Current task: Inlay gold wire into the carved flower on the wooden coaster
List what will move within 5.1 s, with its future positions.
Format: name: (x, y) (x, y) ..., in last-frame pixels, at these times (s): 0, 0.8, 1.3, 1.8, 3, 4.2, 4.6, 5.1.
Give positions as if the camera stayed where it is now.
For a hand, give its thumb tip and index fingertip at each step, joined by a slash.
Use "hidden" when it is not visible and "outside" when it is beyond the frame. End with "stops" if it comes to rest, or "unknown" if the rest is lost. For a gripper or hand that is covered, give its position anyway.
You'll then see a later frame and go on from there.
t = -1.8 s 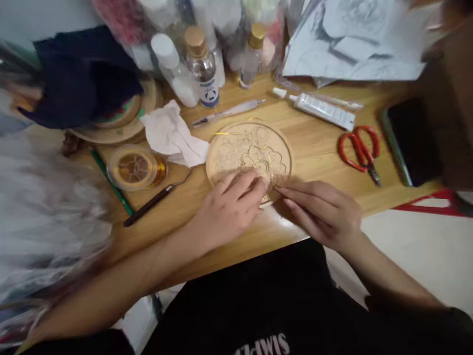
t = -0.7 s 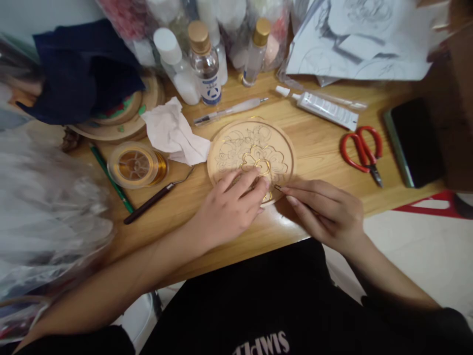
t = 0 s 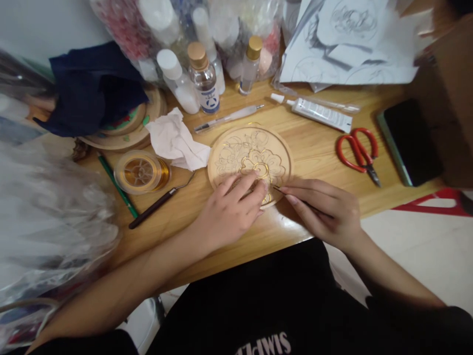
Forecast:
black tweezers: (302, 201) (306, 195) (301, 194) (301, 194) (316, 191) stops
left hand: (262, 205)/(264, 190) (262, 204)/(266, 188) (262, 205)/(265, 189) (262, 203)/(265, 189) (262, 206)/(266, 189) (258, 204)/(264, 185) (267, 216)/(270, 189) (268, 218)/(270, 193)
right hand: (290, 199)/(279, 194) (292, 194)/(280, 189) (290, 196)/(279, 192) (291, 194)/(279, 189) (299, 192)/(287, 184) (302, 193)/(297, 184) stops

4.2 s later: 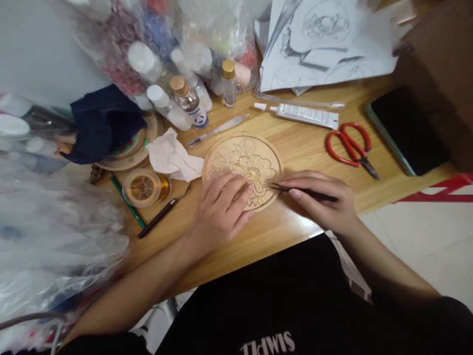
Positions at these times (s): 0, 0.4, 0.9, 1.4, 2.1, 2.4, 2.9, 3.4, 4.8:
black tweezers: (304, 192) (302, 192) (302, 192) (300, 183) (285, 178) (280, 177) stops
piece of gold wire: (258, 177) (258, 177) (259, 177) (257, 178) (251, 175) stops
left hand: (250, 207)/(254, 189) (260, 219)/(261, 193) (261, 220)/(261, 196) (261, 219)/(261, 195) (262, 218)/(259, 192) (260, 216)/(259, 192) stops
right hand: (290, 194)/(280, 186) (288, 194)/(279, 186) (288, 193)/(279, 185) (285, 189)/(271, 180) (278, 190)/(262, 186) (272, 185)/(260, 187) (269, 186)/(258, 185) (271, 188)/(259, 185) (274, 186)/(262, 182)

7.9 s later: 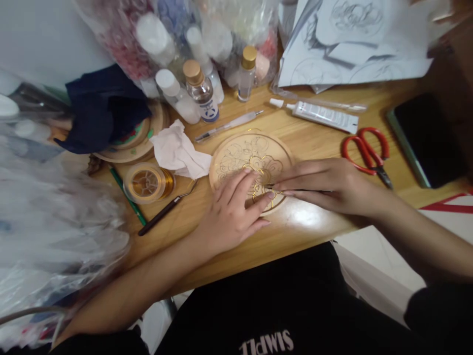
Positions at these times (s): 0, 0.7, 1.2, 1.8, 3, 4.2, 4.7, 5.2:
black tweezers: (299, 189) (299, 199) (294, 201) (299, 200) (306, 200) (306, 201) (308, 201) (306, 211)
right hand: (288, 197)/(275, 195) (285, 198)/(276, 192) (284, 201)/(273, 194) (287, 198)/(277, 193) (291, 194)/(285, 194) (291, 198)/(284, 197) (293, 195)/(286, 193) (290, 214)/(279, 204)

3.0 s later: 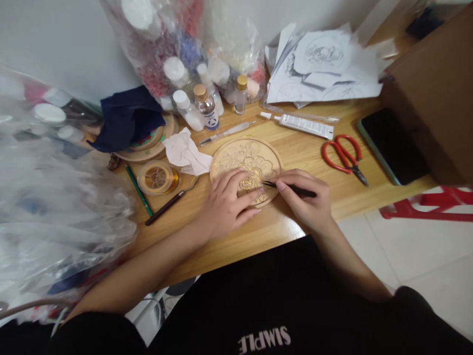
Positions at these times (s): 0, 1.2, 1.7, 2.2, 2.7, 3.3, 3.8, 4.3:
black tweezers: (289, 188) (289, 190) (290, 188) (289, 197) (286, 198) (285, 204) stops
right hand: (277, 185)/(272, 184) (278, 188)/(271, 186) (279, 185)/(272, 183) (277, 202)/(267, 191) (277, 200)/(265, 190) (276, 204)/(268, 193) stops

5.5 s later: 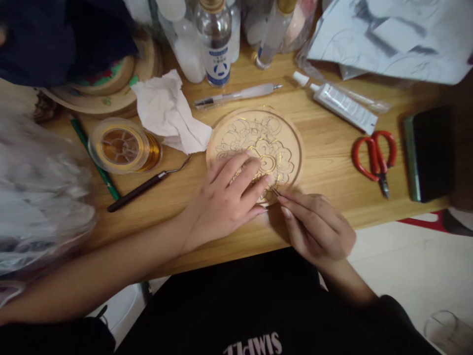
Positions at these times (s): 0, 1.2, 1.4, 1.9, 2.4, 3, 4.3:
black tweezers: (298, 215) (327, 217) (319, 222) (304, 218) (298, 216) (296, 216) (305, 215)
left hand: (263, 205)/(266, 179) (264, 211)/(268, 188) (267, 218)/(272, 186) (271, 218)/(271, 184) (269, 218)/(271, 182) (270, 223)/(272, 182) (271, 225)/(272, 185)
right hand: (282, 211)/(278, 201) (308, 207)/(318, 195) (297, 208)/(301, 204) (286, 205)/(289, 195) (280, 203)/(290, 189) (280, 204)/(289, 189) (285, 203)/(297, 201)

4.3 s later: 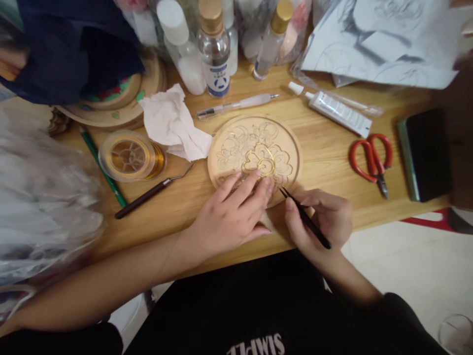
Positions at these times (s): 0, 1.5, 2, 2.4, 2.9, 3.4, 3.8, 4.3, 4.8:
left hand: (273, 228)/(272, 189) (271, 227)/(272, 187) (272, 226)/(273, 188) (272, 225)/(273, 186) (270, 224)/(272, 187) (271, 220)/(269, 178) (272, 225)/(272, 191) stops
right hand: (286, 206)/(297, 204) (284, 206)/(296, 202) (282, 207)/(289, 208) (282, 206)/(288, 209) (282, 207)/(288, 210) (281, 208)/(287, 210) (285, 205)/(290, 210) stops

